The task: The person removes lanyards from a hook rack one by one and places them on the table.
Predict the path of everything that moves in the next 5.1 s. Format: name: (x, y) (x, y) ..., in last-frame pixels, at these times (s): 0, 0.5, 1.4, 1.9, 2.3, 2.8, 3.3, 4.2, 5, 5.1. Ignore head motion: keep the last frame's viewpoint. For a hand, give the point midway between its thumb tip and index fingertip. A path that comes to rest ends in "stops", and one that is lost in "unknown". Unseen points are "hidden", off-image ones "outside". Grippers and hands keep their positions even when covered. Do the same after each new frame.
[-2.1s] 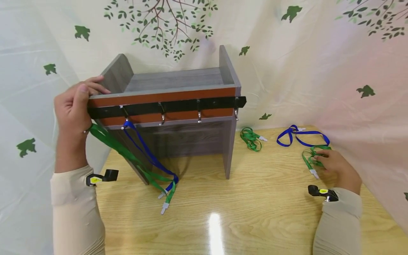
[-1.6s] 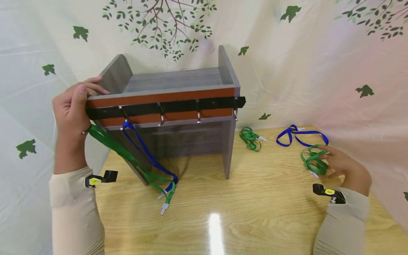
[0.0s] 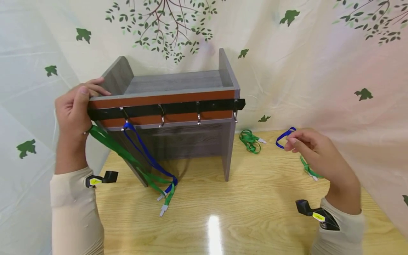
blue lanyard: (151, 159) (151, 159) (151, 159) (151, 159) (151, 159) (151, 159) (138, 155) (157, 150) (187, 162) (189, 160)
right hand: (288, 143) (252, 167) (217, 188) (190, 185) (167, 172) (147, 157) (141, 161) (160, 157) (180, 160) (183, 159)

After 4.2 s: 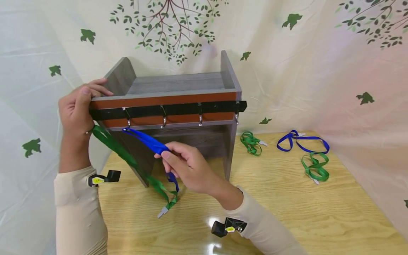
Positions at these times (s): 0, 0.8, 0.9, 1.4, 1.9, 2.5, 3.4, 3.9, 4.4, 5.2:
blue lanyard: (159, 149) (190, 161) (192, 159) (199, 161) (209, 159) (230, 173) (267, 146) (272, 144) (279, 145) (276, 182)
right hand: (161, 157) (182, 161) (185, 160) (197, 162) (209, 149) (229, 144) (273, 124) (279, 118) (278, 125) (265, 165)

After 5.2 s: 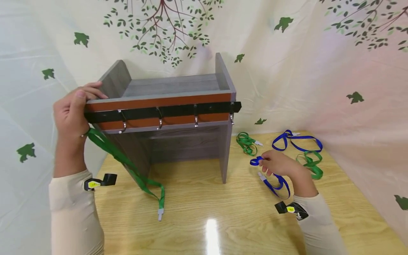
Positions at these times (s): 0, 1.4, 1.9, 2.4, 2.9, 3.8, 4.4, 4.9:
blue lanyard: (272, 180) (261, 169) stops
right hand: (261, 165) (258, 164) (258, 158) (244, 165) (231, 175) (214, 183) (195, 185) (182, 185)

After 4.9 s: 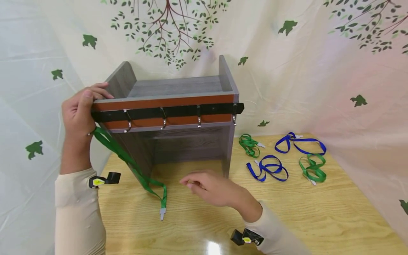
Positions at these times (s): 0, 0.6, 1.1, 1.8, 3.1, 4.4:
green lanyard: (131, 163) (131, 163) (131, 163) (131, 163) (131, 163) (111, 163)
right hand: (185, 185) (174, 181) (165, 176) (144, 169) (105, 150) (100, 146)

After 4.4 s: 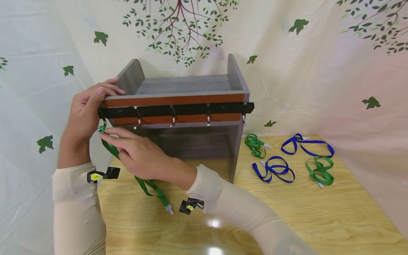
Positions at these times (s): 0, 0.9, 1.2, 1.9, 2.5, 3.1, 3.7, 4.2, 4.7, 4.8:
green lanyard: (121, 157) (141, 172) (142, 176) (159, 176) (179, 160) (209, 165) (212, 179) (228, 175) (252, 173) (258, 171)
right hand: (110, 141) (130, 144) (135, 152) (155, 154) (182, 154) (219, 154) (240, 159) (247, 165) (272, 158) (274, 156)

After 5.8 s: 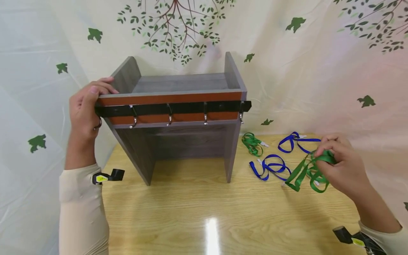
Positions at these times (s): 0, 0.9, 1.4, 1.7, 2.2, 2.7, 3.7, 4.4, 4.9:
green lanyard: (309, 171) (313, 185) (305, 201) (304, 201) (304, 195) (308, 193) stops
left hand: (104, 94) (106, 94) (107, 94) (107, 94) (108, 95) (120, 107) (196, 193) (200, 194) unknown
right hand: (317, 159) (310, 172) (302, 192) (301, 194) (301, 189) (292, 181) (248, 180) unknown

